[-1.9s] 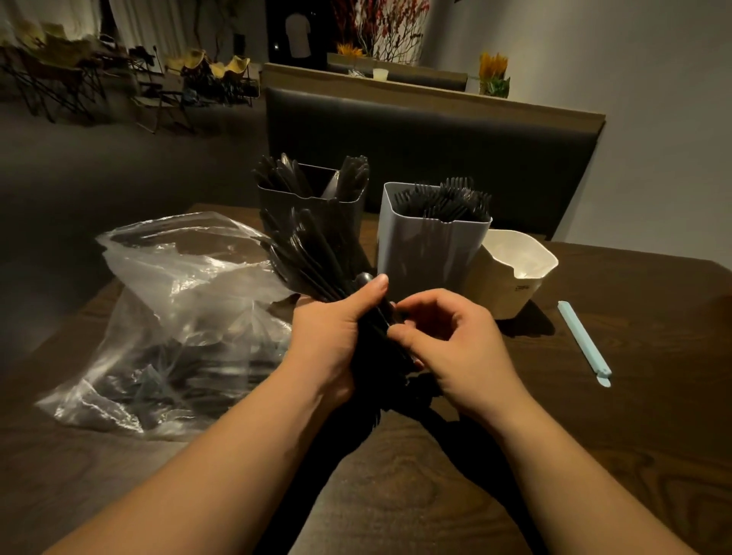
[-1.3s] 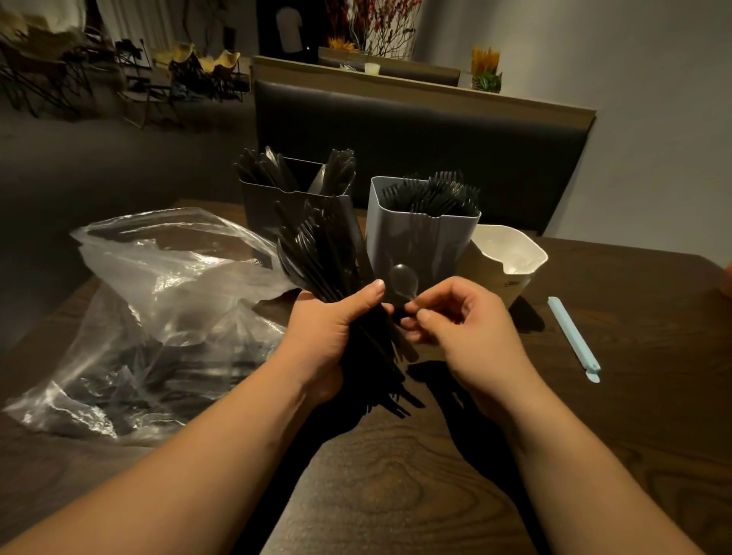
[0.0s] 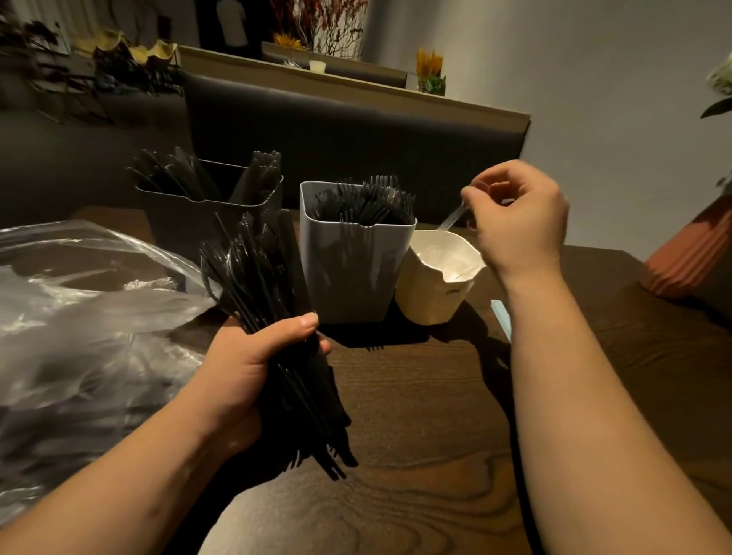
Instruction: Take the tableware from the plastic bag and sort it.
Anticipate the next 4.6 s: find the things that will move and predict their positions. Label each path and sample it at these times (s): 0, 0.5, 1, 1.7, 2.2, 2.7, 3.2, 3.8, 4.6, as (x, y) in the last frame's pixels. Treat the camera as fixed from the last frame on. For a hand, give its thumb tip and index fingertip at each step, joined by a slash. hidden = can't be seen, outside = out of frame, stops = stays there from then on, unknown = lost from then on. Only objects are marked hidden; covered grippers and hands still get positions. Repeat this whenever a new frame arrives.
bundle of black plastic cutlery: (280, 326) (282, 331) (281, 330) (271, 337) (264, 330) (267, 333) (265, 332) (261, 333) (224, 296)
pair of black plastic forks: hidden hidden (299, 284) (435, 127) (478, 119) (433, 166) (416, 179) hidden hidden
left hand: (320, 324)/(330, 327) (324, 326)/(322, 326) (324, 327)/(327, 302) (316, 331)/(310, 300) (306, 319)/(302, 292) (309, 323)/(305, 293) (309, 325)/(304, 294) (308, 319)/(304, 291) (260, 290)/(288, 290)
right hand: (468, 183)/(472, 181) (440, 217)/(442, 220) (267, 230)/(280, 225) (527, 79)/(524, 74) (566, 66)/(593, 51) (496, 105)/(499, 92) (463, 127)/(478, 104) (365, 147)/(357, 150) (298, 319)/(290, 321)

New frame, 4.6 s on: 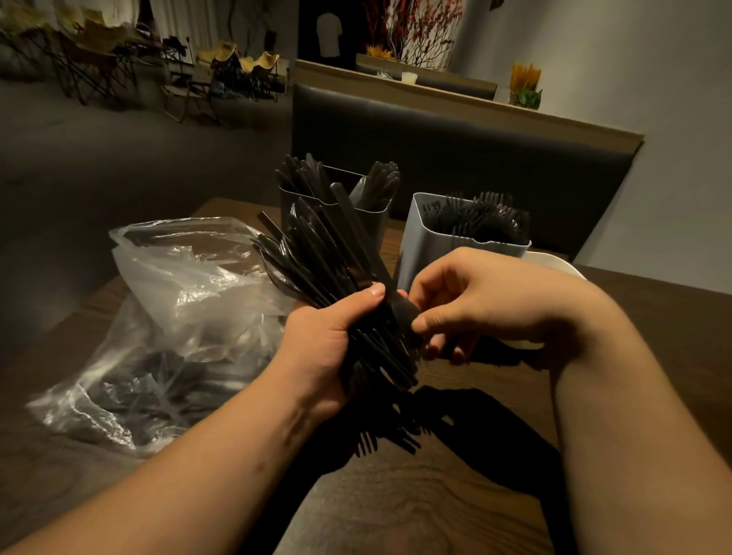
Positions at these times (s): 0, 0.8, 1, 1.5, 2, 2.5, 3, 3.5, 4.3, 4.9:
bundle of black plastic cutlery: (349, 292) (340, 295) (343, 297) (318, 287) (306, 290) (314, 289) (330, 292) (348, 305) (379, 320) (375, 316)
pair of black plastic forks: (372, 261) (546, 238) (466, 399) (400, 380) (393, 363) (482, 205) (606, 156) (569, 191) hidden hidden
left hand: (385, 291)/(401, 294) (383, 285)/(399, 286) (385, 289)/(396, 281) (363, 270)/(373, 264) (363, 274)/(367, 273) (367, 279)/(357, 270) (378, 286)/(366, 269) (396, 300)/(391, 283) (416, 317)/(434, 317) (414, 296)/(421, 327)
right hand: (413, 323)/(403, 323) (571, 139)/(532, 138) (447, 284)/(433, 278) (428, 305)/(440, 302) (407, 289)/(419, 284) (533, 160)/(529, 159) (717, 78)/(711, 77) (628, 129)/(638, 118) (488, 176)/(480, 179) (402, 238)/(384, 235)

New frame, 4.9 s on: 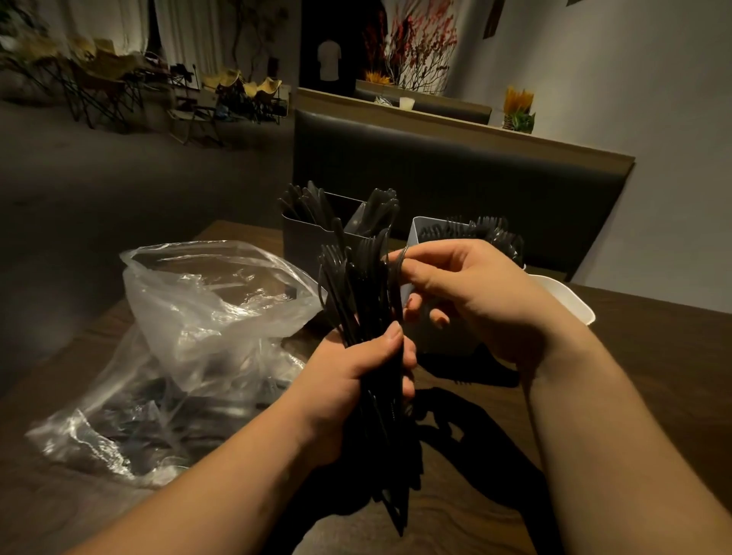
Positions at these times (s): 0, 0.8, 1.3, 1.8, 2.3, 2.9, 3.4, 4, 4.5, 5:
bundle of black plastic cutlery: (374, 343) (375, 346) (378, 347) (378, 351) (380, 360) (386, 358) (380, 356) (389, 377) (387, 369) (381, 360)
few black plastic forks: (398, 315) (468, 298) (462, 324) (434, 325) (545, 232) (539, 233) hidden hidden hidden hidden
black plastic fork: hidden hidden hidden hidden hidden hidden hidden (435, 309) (521, 219) (558, 209)
left hand: (412, 323)/(419, 354) (417, 327)/(422, 329) (411, 335)/(436, 365) (419, 339)/(430, 357) (430, 347)/(432, 364) (435, 347)/(434, 363) (430, 340)/(439, 356) (447, 381)/(456, 372) (433, 360)/(440, 354) (426, 345)/(431, 341)
right hand: (400, 266)/(383, 263) (471, 203)/(464, 203) (431, 244)/(412, 238) (418, 252)/(397, 252) (605, 158)/(602, 147) (583, 180)/(596, 140) (495, 200)/(471, 181) (452, 241)/(446, 228) (601, 168)/(613, 150) (658, 145)/(659, 130)

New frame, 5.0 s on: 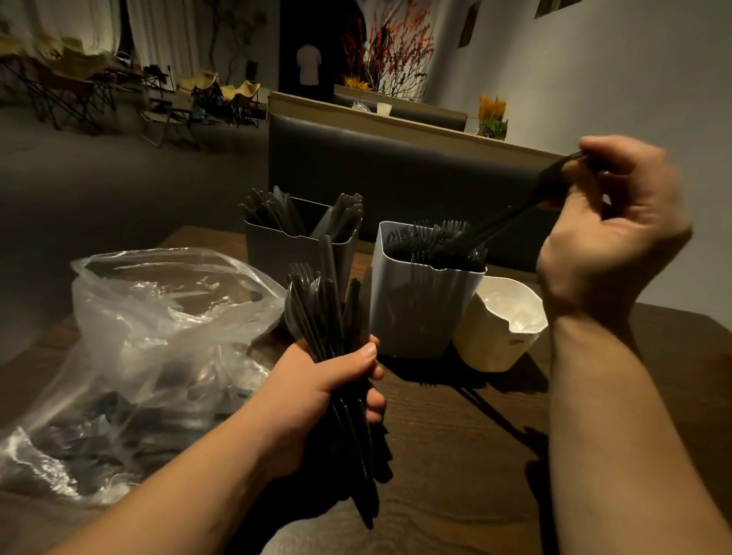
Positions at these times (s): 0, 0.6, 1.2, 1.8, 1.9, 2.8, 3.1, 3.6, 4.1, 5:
bundle of black plastic cutlery: (340, 366) (331, 353) (349, 359) (348, 370) (348, 371) (354, 379) (360, 384) (346, 362) (338, 357) (338, 383)
black plastic fork: (509, 215) (431, 246) hidden hidden hidden hidden hidden hidden hidden hidden
small bunch of black plastic forks: hidden hidden hidden (372, 317) (391, 284) (412, 326) (404, 302) (451, 286) (396, 302) (476, 239)
left hand: (383, 351)/(390, 346) (375, 346)/(383, 325) (385, 365)/(389, 358) (391, 368)/(400, 348) (392, 371)/(398, 357) (394, 391)/(396, 385) (398, 398)/(405, 387) (373, 351)/(366, 333) (400, 350)/(375, 340) (366, 326)/(355, 348)
right hand: (594, 154)/(596, 141) (443, 243)/(437, 221) (312, 295)/(320, 256) (357, 270)/(358, 254) (413, 196)/(408, 196) (402, 204)/(361, 266) (391, 224)/(377, 234) (389, 209)/(397, 214) (345, 244)/(353, 266) unknown

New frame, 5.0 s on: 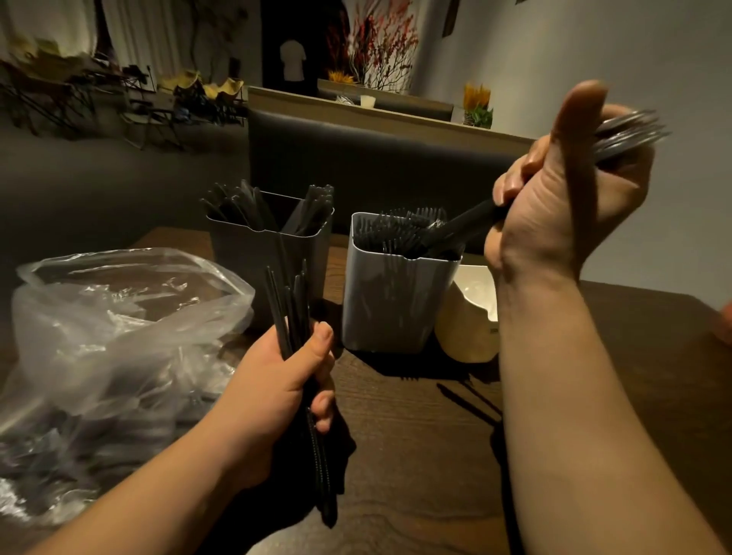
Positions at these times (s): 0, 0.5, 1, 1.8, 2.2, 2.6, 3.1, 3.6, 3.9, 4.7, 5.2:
bundle of black plastic cutlery: (304, 383) (302, 383) (305, 381) (304, 383) (304, 382) (378, 208) (404, 238) (343, 271) (360, 255) (349, 258) (358, 255)
small bunch of black plastic forks: (444, 225) (488, 187) (479, 179) (513, 127) (515, 113) (497, 132) (535, 109) (478, 165) (469, 165) (433, 178) (433, 179)
left hand: (332, 321)/(323, 346) (333, 321)/(325, 341) (334, 320)/(327, 339) (333, 316)/(328, 337) (338, 321)/(331, 339) (413, 177)/(398, 164) (427, 215)/(424, 199) (369, 248)/(368, 244) (387, 238)/(390, 221) (380, 246)/(388, 225) (391, 238)/(388, 213)

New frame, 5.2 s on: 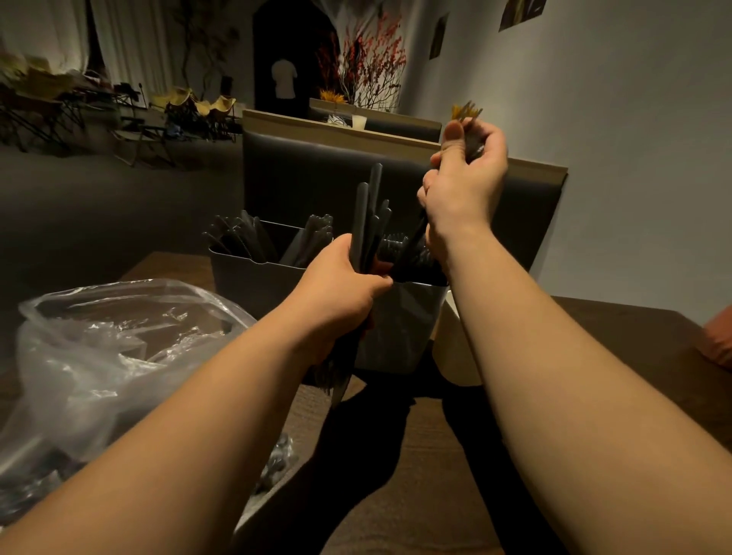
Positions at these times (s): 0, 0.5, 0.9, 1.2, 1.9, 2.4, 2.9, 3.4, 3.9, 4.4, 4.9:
bundle of black plastic cutlery: (357, 286) (358, 280) (352, 281) (330, 290) (306, 345) (352, 349) (367, 380) (371, 379) (329, 369) (365, 399) (353, 390)
small bunch of black plastic forks: (428, 212) (431, 210) (397, 265) hidden hidden hidden hidden hidden hidden hidden hidden
black plastic fork: hidden hidden hidden hidden hidden hidden hidden hidden hidden (448, 395) (414, 421)
left hand: (390, 270)/(386, 245) (385, 264)/(380, 247) (381, 267)/(380, 245) (358, 250)/(372, 270) (332, 304)/(330, 319) (381, 373)/(385, 362) (344, 335)/(401, 407) (385, 400)/(406, 403) (355, 385)/(353, 392) (375, 407)/(393, 420) (378, 403)/(381, 398)
right hand: (446, 123)/(453, 123) (447, 147)/(459, 123) (388, 230)/(385, 230) (396, 254)/(389, 234) (377, 379)/(318, 378) (417, 366)/(425, 305) (377, 400)/(392, 417) (323, 459)/(329, 474) (400, 355)/(388, 389) (471, 352)/(481, 326) (418, 360)/(424, 334)

